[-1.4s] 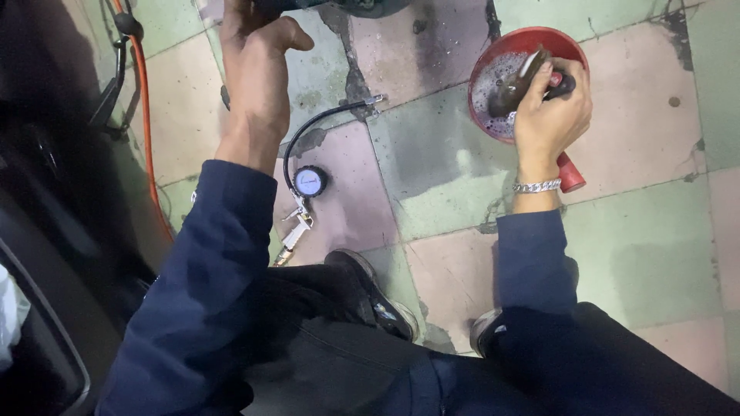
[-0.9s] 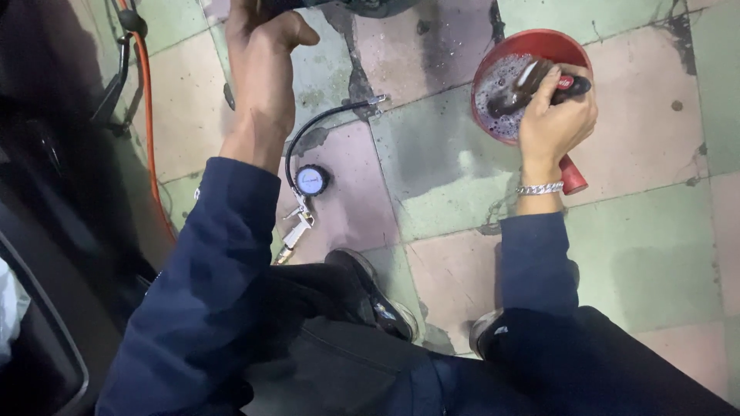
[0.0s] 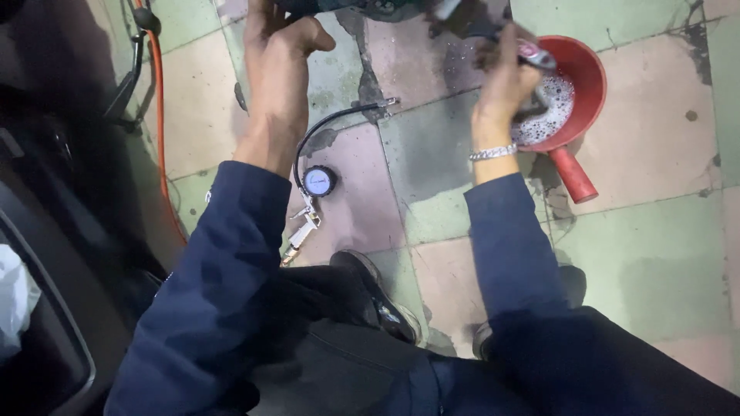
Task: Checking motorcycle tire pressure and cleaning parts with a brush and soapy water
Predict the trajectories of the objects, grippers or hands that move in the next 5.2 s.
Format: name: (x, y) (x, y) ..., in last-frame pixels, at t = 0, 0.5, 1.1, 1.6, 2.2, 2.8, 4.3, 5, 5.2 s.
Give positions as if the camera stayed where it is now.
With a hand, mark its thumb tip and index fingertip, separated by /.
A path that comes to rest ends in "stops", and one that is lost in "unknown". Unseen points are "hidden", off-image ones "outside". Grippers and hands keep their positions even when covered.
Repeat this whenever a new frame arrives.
paintbrush with black and red handle: (491, 30) (416, 81) (389, 72) (397, 85) (531, 80) (529, 97) (440, 71) (372, 85) (375, 78)
left hand: (321, 42)/(302, 0) (323, 45)/(302, 17) (322, 45)/(298, 15) (348, 60)/(339, 10) (317, 59)/(301, 12) (330, 59)/(313, 29) (306, 43)/(271, 40) (326, 57)/(297, 47) (335, 61)/(326, 33)
right hand: (505, 26)/(495, 32) (415, 93)/(415, 85) (384, 93)/(379, 83) (399, 106)/(394, 98) (535, 74)/(530, 69) (541, 87)/(542, 83) (444, 81)/(443, 76) (373, 105)/(369, 92) (375, 103)/(371, 88)

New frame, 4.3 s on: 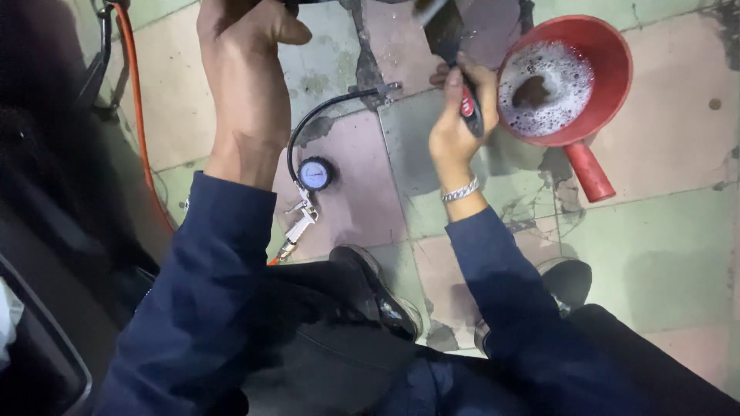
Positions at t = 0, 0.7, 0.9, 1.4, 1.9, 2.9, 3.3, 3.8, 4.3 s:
paintbrush with black and red handle: (453, 60) (377, 81) (380, 70) (382, 67) (380, 75) (557, 80) (557, 77) (591, 52) (524, 1)
left hand: (301, 35)/(260, 34) (325, 49)/(291, 39) (335, 53)/(325, 19) (317, 50)/(324, 5) (285, 36)/(267, 51) (315, 45)/(286, 26) (296, 36)/(268, 40) (302, 34)/(270, 29) (308, 34)/(272, 14)
right hand: (457, 72)/(456, 66) (379, 103)/(374, 89) (380, 98)/(375, 83) (383, 93)/(377, 78) (380, 106)/(378, 91) (575, 64)/(572, 69) (566, 72)/(562, 73) (611, 44)/(604, 43) outside

